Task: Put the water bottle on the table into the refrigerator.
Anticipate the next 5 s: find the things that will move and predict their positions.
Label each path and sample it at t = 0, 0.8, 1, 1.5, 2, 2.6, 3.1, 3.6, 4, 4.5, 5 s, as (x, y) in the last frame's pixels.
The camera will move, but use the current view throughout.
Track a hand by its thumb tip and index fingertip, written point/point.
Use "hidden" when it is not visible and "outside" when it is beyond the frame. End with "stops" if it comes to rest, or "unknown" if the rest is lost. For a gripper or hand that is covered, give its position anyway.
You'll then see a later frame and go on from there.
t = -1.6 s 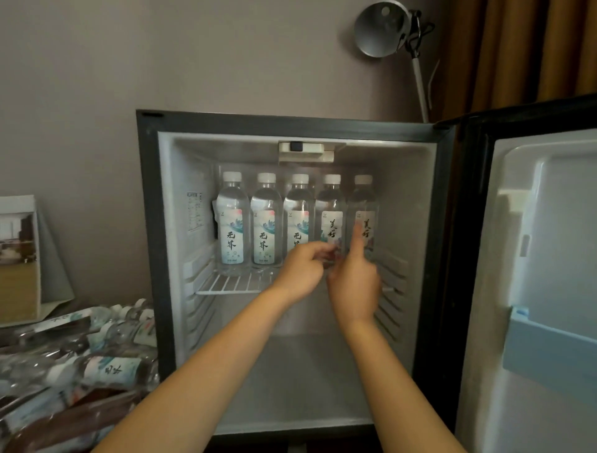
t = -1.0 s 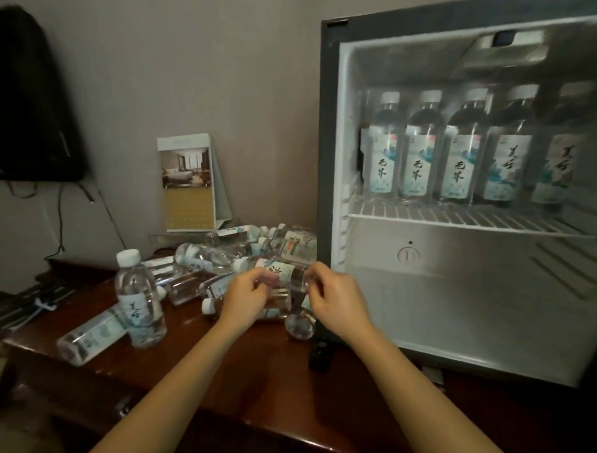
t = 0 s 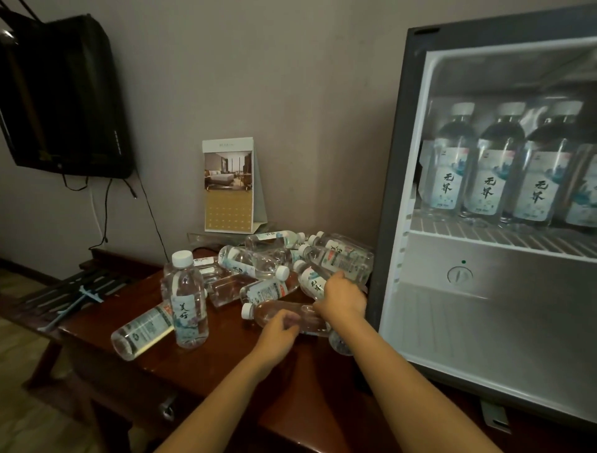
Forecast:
clear water bottle with white cap: (315, 285) (358, 326) (409, 322) (442, 280) (425, 262) (420, 262) stops
clear water bottle with white cap: (287, 315) (287, 315) (287, 315) (287, 315) (287, 315) (287, 315) (287, 315) (278, 317) (278, 346) (277, 359) (278, 353)
left hand: (296, 325)/(302, 319) (364, 340)/(355, 304) (418, 343)/(403, 299) (450, 293)/(435, 267) (421, 287)/(417, 268) (421, 294)/(419, 269) (350, 349)/(376, 350) (271, 357)/(286, 347) (258, 354)/(260, 351) (273, 332)/(253, 339) (283, 376)/(269, 332)
right hand: (317, 302)/(338, 279) (324, 362)/(357, 316) (377, 350)/(412, 313) (424, 307)/(445, 281) (415, 283)/(430, 274) (406, 285)/(424, 276) (402, 299)/(405, 308) (284, 331)/(298, 300) (290, 322)/(289, 328) (273, 368)/(275, 337) (275, 379)/(283, 341)

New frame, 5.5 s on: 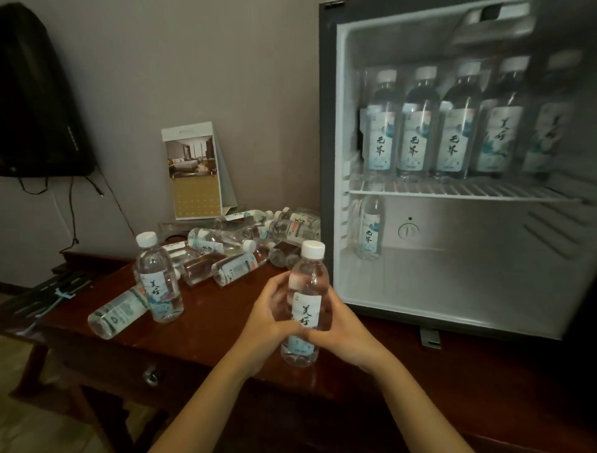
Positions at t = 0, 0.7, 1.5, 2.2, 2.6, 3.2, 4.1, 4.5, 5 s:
clear water bottle with white cap: (305, 305) (408, 247) (397, 226) stops
clear water bottle with white cap: (311, 281) (311, 281) (311, 281) (311, 281) (311, 281) (298, 291) (278, 307) stops
left hand: (309, 330)/(300, 276) (416, 264)/(401, 234) (383, 254)/(383, 241) (382, 257)/(386, 242) (381, 259)/(385, 241) (327, 261)/(337, 265) (282, 308)/(272, 305) (283, 328)/(278, 306) (293, 350)/(277, 288)
right hand: (293, 331)/(300, 280) (395, 276)/(410, 230) (388, 247)/(423, 220) (387, 245)/(401, 228) (386, 244)/(399, 229) (391, 236)/(399, 233) (288, 301)/(285, 307) (273, 317)/(286, 286) (281, 321)/(289, 271)

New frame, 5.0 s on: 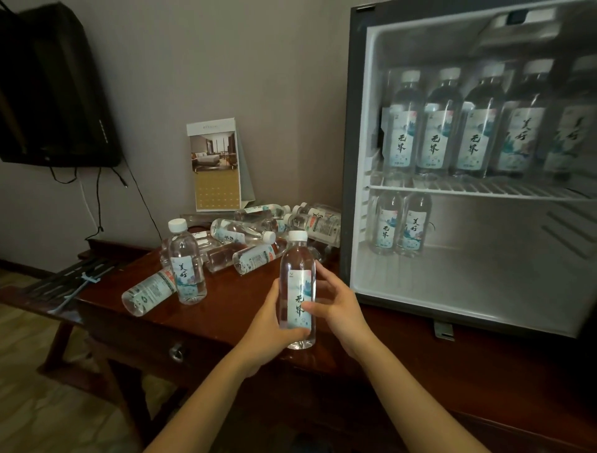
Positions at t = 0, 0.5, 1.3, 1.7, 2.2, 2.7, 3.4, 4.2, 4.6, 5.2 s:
clear water bottle with white cap: (298, 291) (384, 258) (455, 244) (445, 231) (442, 228) stops
clear water bottle with white cap: (186, 263) (186, 263) (186, 263) (186, 263) (186, 263) (186, 263) (186, 263) (198, 265) (233, 272) (300, 286)
left hand: (313, 332)/(300, 274) (409, 303)/(381, 239) (458, 260)/(441, 229) (444, 248)/(432, 230) (425, 242)/(432, 226) (421, 252)/(426, 236) (300, 278)/(315, 275) (214, 289)/(198, 263) (251, 298)/(235, 273) (314, 322)/(299, 292)
right hand: (302, 306)/(311, 259) (396, 281)/(409, 236) (456, 255)/(476, 231) (445, 244)/(456, 235) (442, 236)/(451, 229) (459, 253)/(457, 244) (347, 266)/(342, 259) (198, 280)/(204, 253) (235, 282)/(236, 266) (303, 305)/(303, 278)

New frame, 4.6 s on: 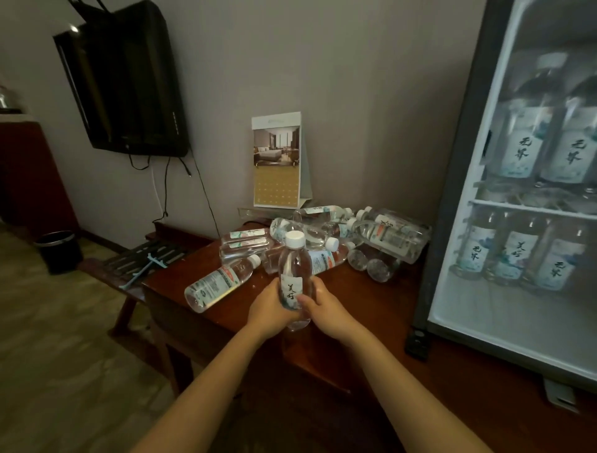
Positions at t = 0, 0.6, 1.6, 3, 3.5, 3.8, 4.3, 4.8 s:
clear water bottle with white cap: (296, 281) (377, 312) outside outside stops
left hand: (313, 312)/(296, 281) (388, 355)/(369, 315) outside (549, 296)/(564, 284) (434, 307)/(452, 307) (327, 288)/(341, 286) (253, 285)/(263, 280) (271, 270)/(280, 261)
right hand: (297, 293)/(298, 274) (375, 331)/(375, 299) outside outside (475, 296)/(472, 302) (375, 293)/(372, 297) (321, 250)/(340, 233) (339, 216)/(345, 225)

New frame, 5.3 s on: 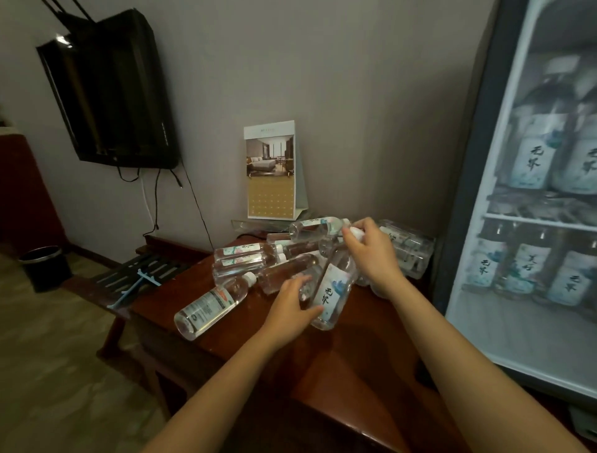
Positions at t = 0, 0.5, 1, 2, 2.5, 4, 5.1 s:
clear water bottle with white cap: (336, 280) (346, 297) (381, 327) outside outside outside outside
left hand: (323, 304)/(312, 271) (363, 327)/(348, 300) (390, 367)/(383, 327) outside outside (591, 333)/outside (225, 298)/(209, 278)
right hand: (341, 226)/(346, 229) (340, 283)/(349, 268) (378, 351)/(381, 324) outside outside outside (311, 346)/(313, 341)

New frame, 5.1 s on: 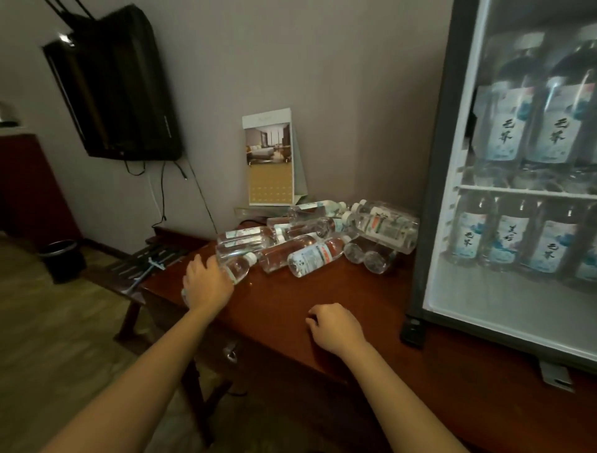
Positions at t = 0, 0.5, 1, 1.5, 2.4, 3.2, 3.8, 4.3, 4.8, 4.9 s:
clear water bottle with white cap: (224, 276) (239, 291) (246, 299) (307, 306) (500, 250) (474, 233) stops
left hand: (226, 273)/(211, 256) (236, 280)/(225, 276) (253, 301)/(239, 302) (311, 338)/(293, 300) (506, 290)/(470, 248) (460, 279)/(448, 243) (416, 302)/(436, 288) (299, 288)/(309, 270) (313, 257)/(304, 235) (312, 258)/(308, 236)
right hand: (306, 314)/(308, 311) (299, 307)/(310, 307) (299, 310)/(307, 306) (294, 318)/(318, 268) (482, 272)/(509, 236) (458, 251)/(480, 234) (475, 243)/(478, 253) (337, 269)/(337, 286) (320, 284)/(331, 272) (321, 281)/(332, 268)

